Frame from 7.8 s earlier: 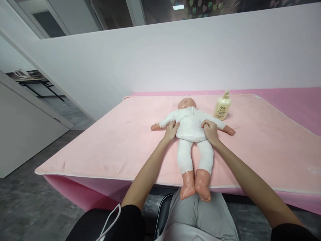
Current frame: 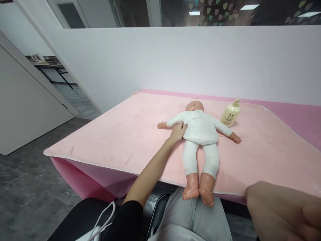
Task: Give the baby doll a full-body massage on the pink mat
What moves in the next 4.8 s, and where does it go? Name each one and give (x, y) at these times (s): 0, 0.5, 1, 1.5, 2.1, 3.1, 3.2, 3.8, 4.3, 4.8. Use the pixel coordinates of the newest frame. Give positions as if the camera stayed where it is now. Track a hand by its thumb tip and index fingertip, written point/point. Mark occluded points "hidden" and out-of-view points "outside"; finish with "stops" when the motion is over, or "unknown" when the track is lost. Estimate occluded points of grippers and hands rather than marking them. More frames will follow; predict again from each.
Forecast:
left hand: (187, 124)/(186, 129) (187, 125)/(187, 119) (187, 125)/(188, 120) (186, 125)/(187, 121) (186, 125)/(187, 125) (197, 131)/(197, 125) (197, 133)/(198, 127) (195, 127)/(195, 130) (196, 127)/(197, 125) (193, 128)/(198, 127)

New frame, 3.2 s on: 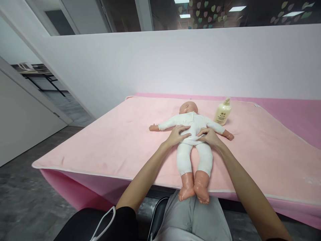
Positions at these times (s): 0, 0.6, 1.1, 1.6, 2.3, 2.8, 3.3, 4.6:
left hand: (191, 134)/(191, 127) (188, 128)/(189, 130) (189, 128)/(191, 126) (187, 128)/(192, 127) (188, 122)/(189, 119) (187, 121)/(189, 121) (182, 125)/(185, 121) (179, 127)/(180, 127)
right hand: (197, 139)/(196, 138) (195, 133)/(194, 131) (196, 131)/(194, 132) (197, 129)/(196, 123) (196, 127)/(195, 127) (196, 122)/(195, 121) (202, 126)/(198, 121) (206, 129)/(204, 127)

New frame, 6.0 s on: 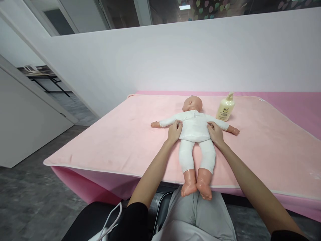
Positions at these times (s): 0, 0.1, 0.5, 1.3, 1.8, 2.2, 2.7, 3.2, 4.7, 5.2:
left hand: (181, 124)/(182, 124) (181, 124)/(182, 124) (181, 124)/(182, 124) (181, 124)/(181, 124) (181, 123)/(179, 129) (183, 121)/(184, 124) (190, 124)/(182, 114) stops

